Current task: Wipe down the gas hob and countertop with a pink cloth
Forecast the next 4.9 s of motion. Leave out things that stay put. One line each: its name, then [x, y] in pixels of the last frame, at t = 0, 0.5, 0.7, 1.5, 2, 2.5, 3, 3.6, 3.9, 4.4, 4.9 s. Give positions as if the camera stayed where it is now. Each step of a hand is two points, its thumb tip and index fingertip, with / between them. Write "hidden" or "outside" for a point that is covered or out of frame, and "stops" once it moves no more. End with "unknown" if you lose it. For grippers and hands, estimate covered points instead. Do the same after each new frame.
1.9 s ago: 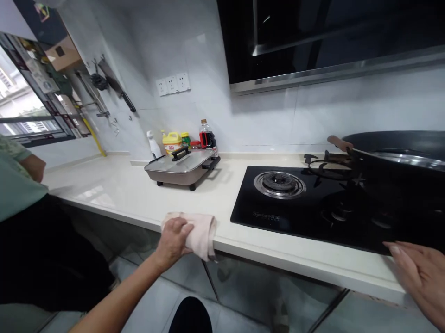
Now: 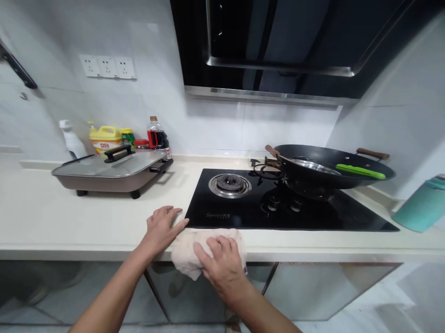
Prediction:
pink cloth: [207, 252] [296, 252] [335, 254] [344, 220] [277, 224] [249, 211] [211, 230] [200, 239] [181, 231] [176, 234] [176, 234]
left hand: [184, 219]/[181, 212] [186, 221]/[184, 217] [188, 221]/[185, 218] [181, 219]/[180, 220] [181, 220]/[181, 220] [175, 220]/[179, 221] [168, 220]/[178, 210] [143, 215]/[151, 213] [138, 216]/[145, 212] [133, 215]/[141, 211] [131, 216]/[141, 214]
right hand: [204, 258]/[196, 245] [293, 261]/[292, 247] [332, 260]/[334, 245] [328, 211]/[329, 206] [278, 225]/[277, 222] [240, 194]/[240, 193] [200, 225]/[199, 221] [188, 217]/[190, 219] [165, 219]/[165, 215] [164, 229]/[158, 225] [163, 232]/[157, 229]

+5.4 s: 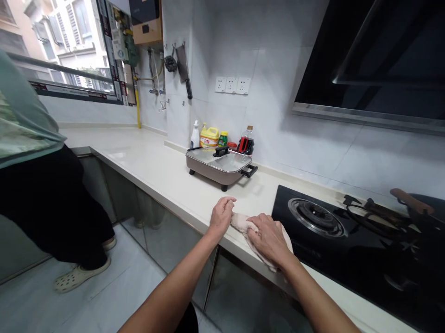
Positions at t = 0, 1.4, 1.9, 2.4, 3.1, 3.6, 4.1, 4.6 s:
pink cloth: [260, 237] [230, 243] [269, 263] outside [261, 258] outside outside [406, 318]
left hand: [230, 202]/[236, 202] [214, 193]/[212, 197] [215, 197]/[212, 199] [218, 200]/[214, 201] [214, 199]/[211, 199] stops
right hand: [252, 230]/[246, 224] [228, 252]/[220, 234] [276, 279]/[262, 263] outside/[405, 328] [262, 266]/[254, 250] outside unknown

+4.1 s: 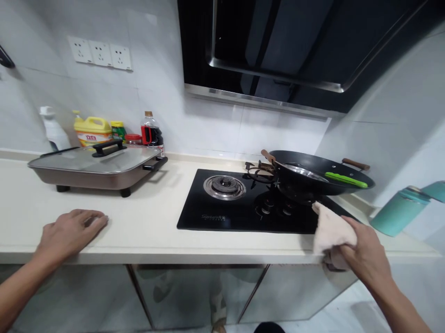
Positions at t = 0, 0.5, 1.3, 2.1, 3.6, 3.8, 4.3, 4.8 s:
pink cloth: [285, 245] [269, 236] [249, 207] [261, 193] [287, 200] [307, 215] [264, 236] [242, 211]

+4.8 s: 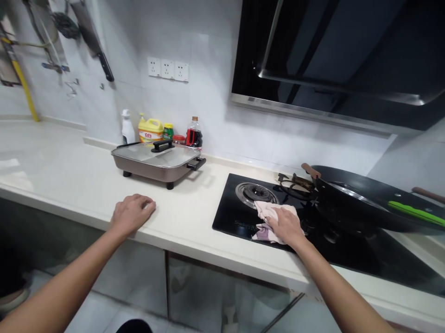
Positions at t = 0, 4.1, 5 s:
pink cloth: [275, 223] [221, 255] [244, 264]
left hand: [153, 203]/[153, 206] [170, 208]/[168, 203] [268, 282]/[268, 260]
right hand: [270, 218]/[273, 209] [220, 256]/[216, 247] [293, 252]/[293, 240]

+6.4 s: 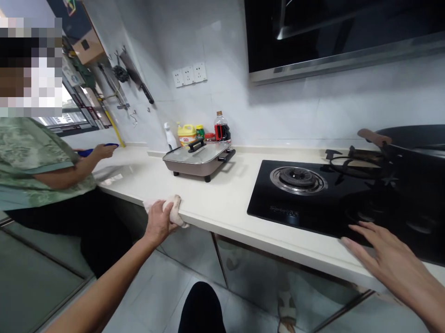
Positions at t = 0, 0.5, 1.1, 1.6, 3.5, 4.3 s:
pink cloth: [167, 212] [249, 240] [208, 229] [192, 225] [243, 170] [234, 216]
left hand: [178, 221]/[173, 204] [266, 259]/[268, 236] [210, 238]/[220, 214] [209, 219]/[206, 203] [255, 167]/[250, 164] [240, 214]/[239, 212]
right hand: [346, 244]/[349, 229] [347, 244]/[350, 229] [346, 244]/[346, 229] [343, 244]/[344, 227] [348, 255]/[344, 228] [346, 248]/[343, 226]

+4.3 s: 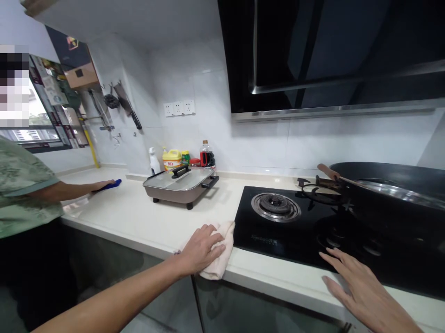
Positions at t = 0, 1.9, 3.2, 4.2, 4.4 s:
pink cloth: [216, 250] [248, 199] [269, 251] [251, 248] [250, 249]
left hand: [222, 247]/[222, 245] [254, 197]/[252, 194] [289, 256]/[288, 243] [260, 254]/[253, 229] [260, 253]/[254, 232]

